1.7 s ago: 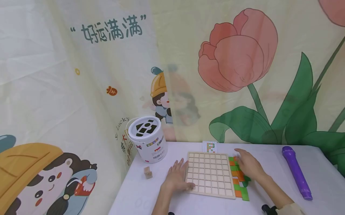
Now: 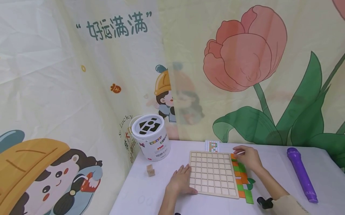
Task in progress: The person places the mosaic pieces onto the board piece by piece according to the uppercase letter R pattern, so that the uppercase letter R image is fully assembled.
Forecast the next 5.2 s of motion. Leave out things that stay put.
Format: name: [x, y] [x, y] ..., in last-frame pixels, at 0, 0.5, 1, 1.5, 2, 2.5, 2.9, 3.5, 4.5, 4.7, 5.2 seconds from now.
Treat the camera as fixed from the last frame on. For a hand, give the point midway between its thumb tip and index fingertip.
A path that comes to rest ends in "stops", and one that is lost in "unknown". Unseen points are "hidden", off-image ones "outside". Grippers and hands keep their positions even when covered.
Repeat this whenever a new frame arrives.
orange square tile: [234, 156] [226, 157] [216, 157] [208, 157] [204, 159] stops
right hand: [234, 153] [226, 153] [217, 153] [208, 154] [204, 155] [204, 157] [212, 153] [227, 152] [235, 158] [235, 157] [235, 154]

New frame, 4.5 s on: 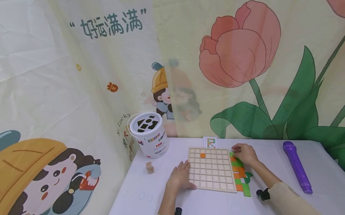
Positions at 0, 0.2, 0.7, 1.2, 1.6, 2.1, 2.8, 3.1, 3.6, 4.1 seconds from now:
light green square tile: [232, 155] [232, 155] [231, 152] [223, 152] [215, 153] [209, 155] stops
right hand: [233, 153] [233, 152] [232, 149] [224, 149] [215, 150] [210, 152] [208, 154] [209, 153] [223, 149] [233, 160]

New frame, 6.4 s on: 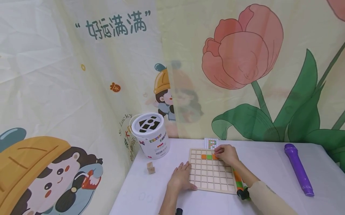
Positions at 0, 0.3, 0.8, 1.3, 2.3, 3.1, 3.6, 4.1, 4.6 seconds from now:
dark green quarter-circle tile: [250, 177] [250, 177] [250, 177] [250, 177] [251, 177] [249, 172] [241, 161] [228, 158] [223, 157]
right hand: [214, 154] [214, 155] [218, 152] [230, 152] [249, 176] [249, 171] [240, 161] [229, 157] [224, 155]

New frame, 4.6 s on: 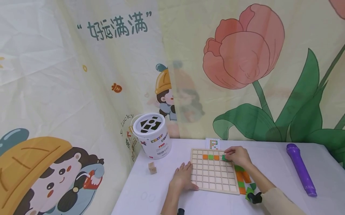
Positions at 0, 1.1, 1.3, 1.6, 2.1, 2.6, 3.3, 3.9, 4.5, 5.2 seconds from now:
right hand: [225, 156] [222, 156] [222, 156] [222, 157] [222, 156] [222, 157] [222, 158] [229, 157] [240, 162] [241, 160]

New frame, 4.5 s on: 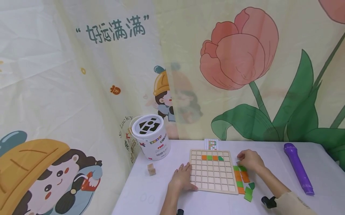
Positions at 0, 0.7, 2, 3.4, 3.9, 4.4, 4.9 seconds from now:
light green square tile: [239, 164] [240, 162] [224, 163] stops
right hand: [238, 162] [239, 160] [223, 160] [232, 160] [243, 166] [249, 175] [247, 179]

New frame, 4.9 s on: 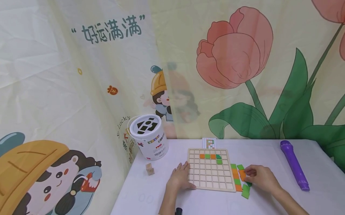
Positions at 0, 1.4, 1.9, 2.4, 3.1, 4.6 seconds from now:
dark green quarter-circle tile: [249, 183] [247, 184] [244, 182] [232, 171] [224, 166] [219, 166]
right hand: [244, 177] [245, 182] [242, 178] [234, 168] [225, 163] [221, 165]

